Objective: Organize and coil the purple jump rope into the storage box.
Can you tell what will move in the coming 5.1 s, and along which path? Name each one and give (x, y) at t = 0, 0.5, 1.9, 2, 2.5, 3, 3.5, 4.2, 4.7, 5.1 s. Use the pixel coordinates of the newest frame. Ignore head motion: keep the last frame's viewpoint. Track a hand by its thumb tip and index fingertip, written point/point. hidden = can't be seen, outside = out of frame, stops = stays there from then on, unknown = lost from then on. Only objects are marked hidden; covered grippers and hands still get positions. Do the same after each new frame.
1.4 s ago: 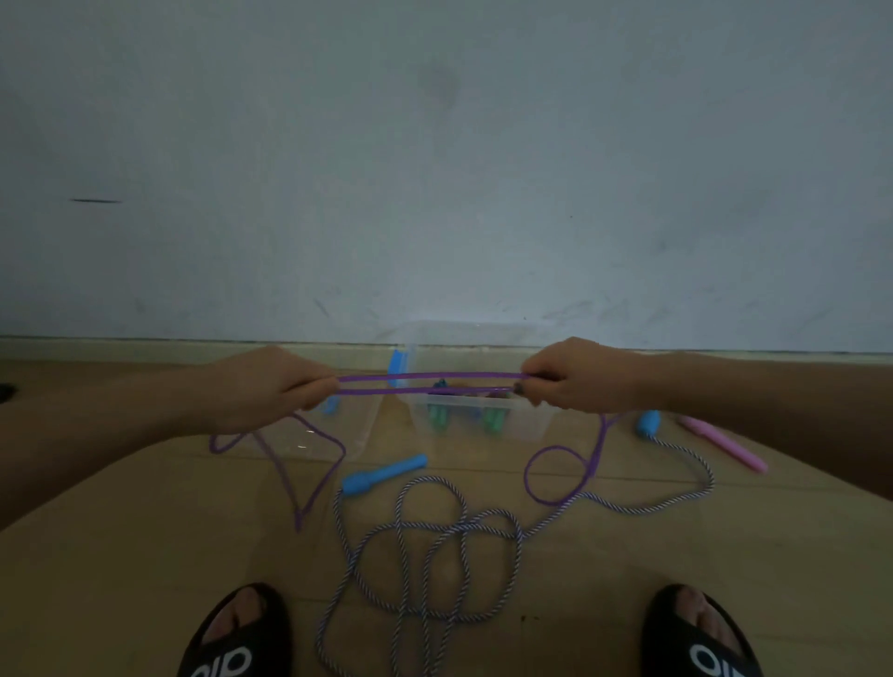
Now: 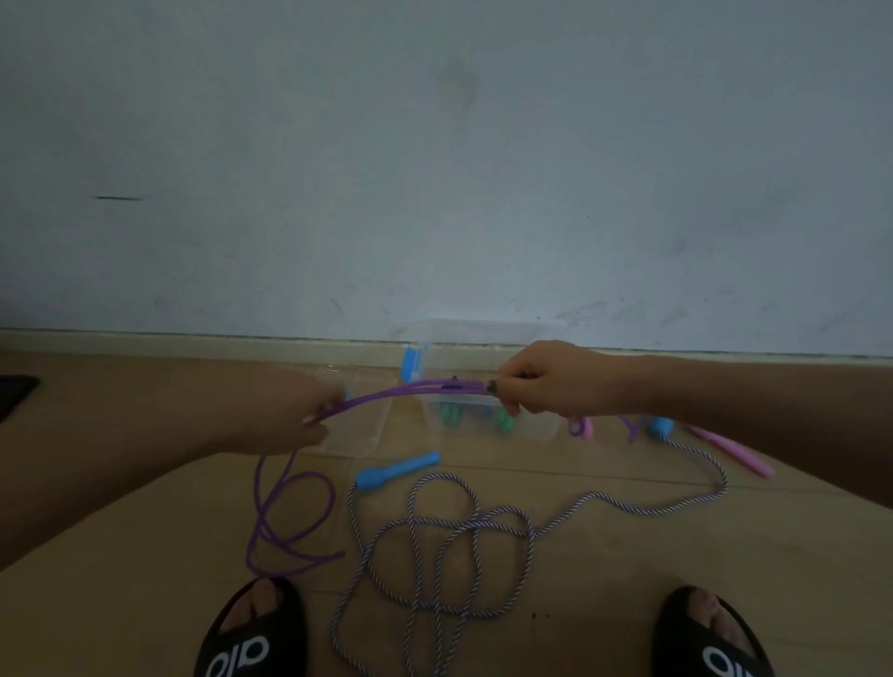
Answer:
purple jump rope with pink handles: (426, 387) (433, 408) (425, 409) (428, 404) (428, 400) (440, 368) (430, 389) (456, 389) (467, 416) (473, 380)
left hand: (339, 429)/(341, 417) (410, 397)/(388, 415) (346, 426)/(339, 436) (397, 409)/(414, 403) (371, 392)/(349, 413) (414, 387)/(385, 368) (441, 408)/(448, 322) (387, 379)/(362, 381) (512, 458)/(485, 442) (507, 432)/(461, 344)
right hand: (491, 377)/(513, 410) (466, 396)/(488, 430) (491, 395)/(515, 426) (466, 377)/(489, 415) (477, 403)/(501, 424) (455, 356)/(470, 396) (447, 379)/(460, 415) (487, 409)/(474, 420) (466, 349)/(450, 345) (490, 334)/(473, 304)

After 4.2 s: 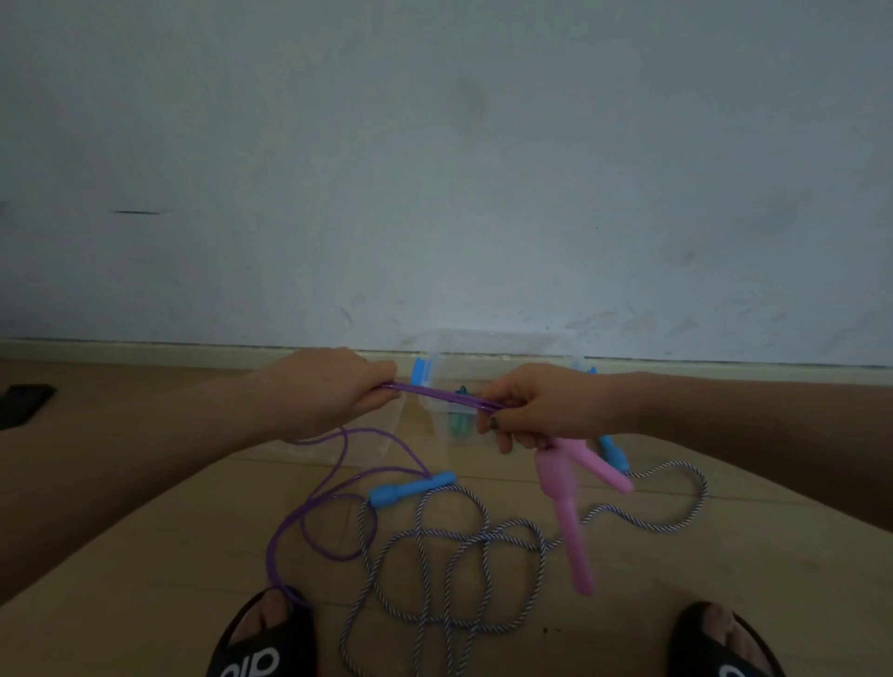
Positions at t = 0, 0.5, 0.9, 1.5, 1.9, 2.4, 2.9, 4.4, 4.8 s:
purple jump rope with pink handles: (467, 401) (479, 428) (485, 392) (465, 348) (437, 380) (444, 411) (435, 362) (473, 469) (491, 383)
left hand: (399, 390)/(374, 393) (524, 470)/(497, 454) (520, 445)/(473, 356) (481, 392)/(442, 313) (414, 395)/(409, 362) (439, 423)/(424, 392) (417, 381)/(392, 396) (483, 511)/(452, 417) (517, 412)/(463, 419)
right hand: (498, 421)/(485, 432) (477, 361)/(461, 357) (501, 346)/(484, 317) (506, 293)/(481, 263) (490, 349)/(499, 345) (441, 361)/(464, 398) (484, 311)/(475, 331) (419, 366)/(455, 378) (467, 378)/(476, 383)

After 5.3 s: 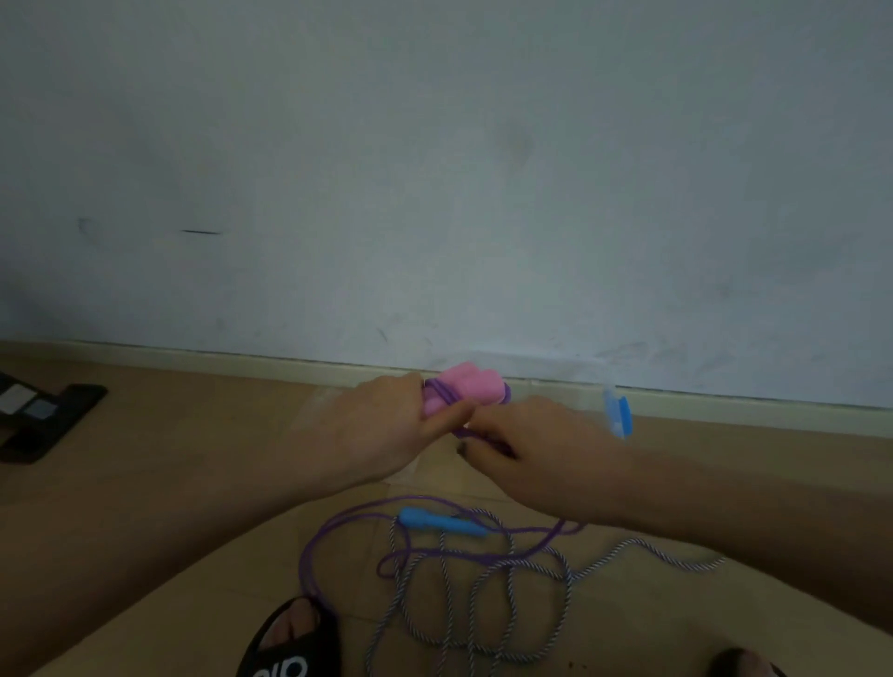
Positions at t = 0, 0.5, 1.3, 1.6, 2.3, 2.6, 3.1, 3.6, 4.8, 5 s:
purple jump rope with pink handles: (453, 391) (472, 411) (538, 454) (494, 371) (454, 438) (518, 452) (455, 378) (490, 385) (442, 400) (494, 458)
left hand: (479, 401)/(433, 416) (480, 398)/(440, 414) (516, 460)/(511, 435) (466, 394)/(454, 374) (411, 438)/(419, 422) (494, 446)/(493, 413) (439, 410)/(427, 408) (478, 389)/(458, 365) (414, 399)/(407, 397) (430, 439)/(431, 440)
right hand: (457, 437)/(487, 461) (475, 371)/(533, 407) (474, 351)/(532, 390) (493, 383)/(514, 431) (440, 382)/(501, 391) (479, 344)/(538, 377) (453, 428)/(464, 454) (498, 349)/(476, 406) (434, 386)/(487, 406) (423, 378)/(481, 389)

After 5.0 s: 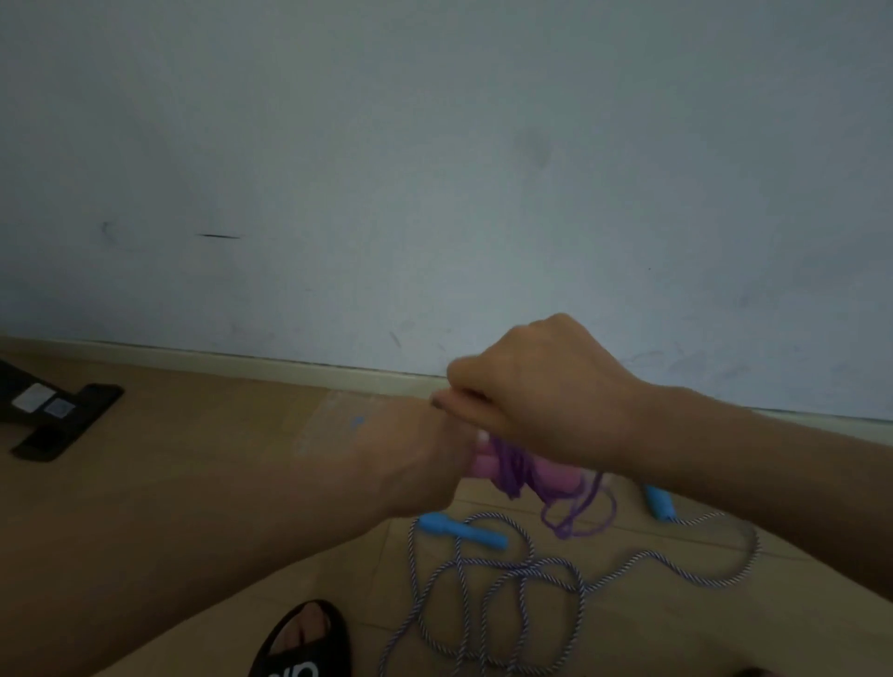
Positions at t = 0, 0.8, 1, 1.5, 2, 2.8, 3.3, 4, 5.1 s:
purple jump rope with pink handles: (513, 468) (470, 412) (502, 458) (550, 407) (454, 435) (457, 365) (545, 477) (592, 517) (468, 401)
left hand: (448, 447)/(448, 447) (425, 431)/(414, 435) (452, 454)/(447, 454) (510, 416)/(485, 425) (413, 455)/(409, 451) (442, 403)/(420, 414) (487, 469)/(487, 459) (552, 516)/(528, 515) (450, 444)/(434, 448)
right hand: (445, 385)/(504, 398) (456, 446)/(503, 482) (467, 384)/(536, 402) (512, 414)/(523, 446) (469, 409)/(530, 426) (482, 473)/(506, 512) (462, 369)/(530, 386) (483, 388)/(540, 427) (494, 437)/(509, 475)

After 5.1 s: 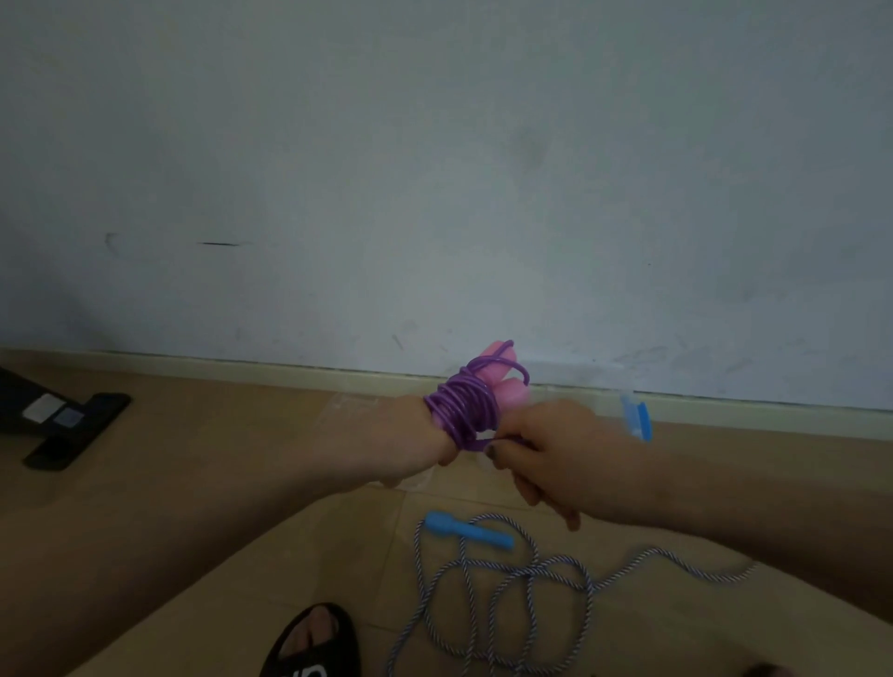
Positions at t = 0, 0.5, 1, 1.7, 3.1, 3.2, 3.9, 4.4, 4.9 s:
purple jump rope with pink handles: (467, 402) (430, 374) (478, 411) (485, 411) (497, 384) (500, 387) (487, 386) (489, 400) (496, 398)
left hand: (451, 445)/(435, 450) (407, 421)/(399, 423) (492, 456)/(460, 456) (510, 445)/(488, 458) (533, 434)/(512, 357) (537, 432)/(514, 370) (532, 402)/(486, 387) (535, 426)/(505, 378) (527, 435)/(488, 388)
right hand: (493, 438)/(510, 475) (505, 401)/(516, 436) (539, 364)/(543, 377) (543, 354)/(529, 367) (537, 334)/(548, 352) (534, 341)/(549, 358) (533, 332)/(524, 361) (530, 389)/(527, 392) (519, 338)/(515, 362)

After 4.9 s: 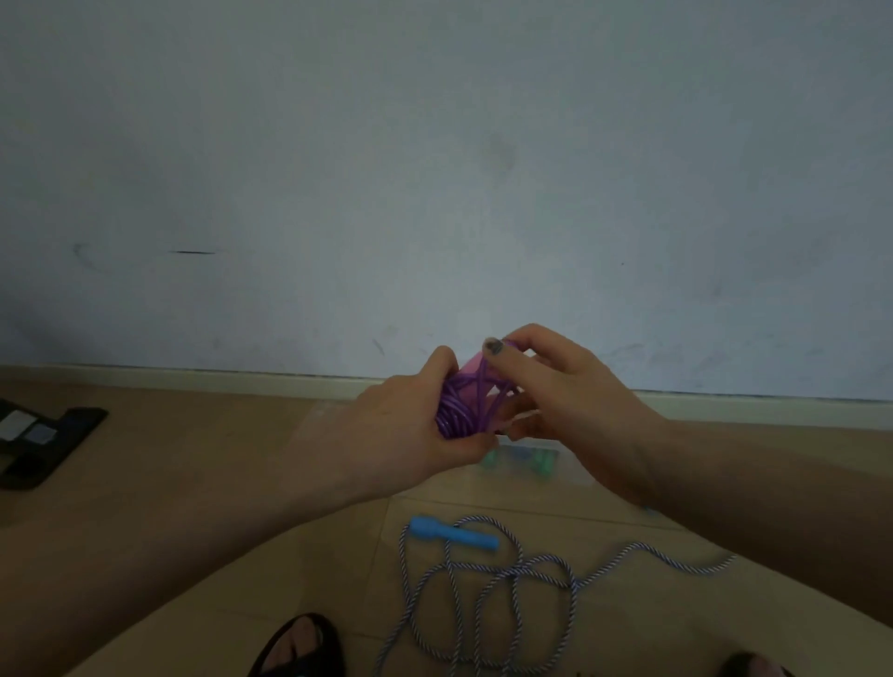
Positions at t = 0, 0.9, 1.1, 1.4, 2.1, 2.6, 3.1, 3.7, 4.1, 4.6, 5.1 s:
purple jump rope with pink handles: (466, 401) (460, 370) (461, 377) (453, 382) (451, 381) (454, 409) (463, 425) (472, 437) (521, 467) (487, 386) (542, 367)
left hand: (498, 437)/(459, 391) (503, 369)/(452, 360) (502, 385)/(450, 370) (490, 396)/(439, 377) (485, 401)/(440, 367) (483, 446)/(446, 392) (482, 463)/(457, 402) (496, 476)/(479, 425) (541, 493)/(510, 477) (518, 353)/(506, 371) (527, 353)/(530, 352)
right hand: (486, 340)/(484, 365) (484, 329)/(491, 293) (489, 345)/(471, 337) (494, 376)/(473, 359) (491, 347)/(461, 356) (502, 412)/(504, 391) (506, 440)/(530, 412) (498, 405)/(499, 385) (497, 404)/(501, 386) (500, 317)/(517, 312) (528, 358)/(535, 364)

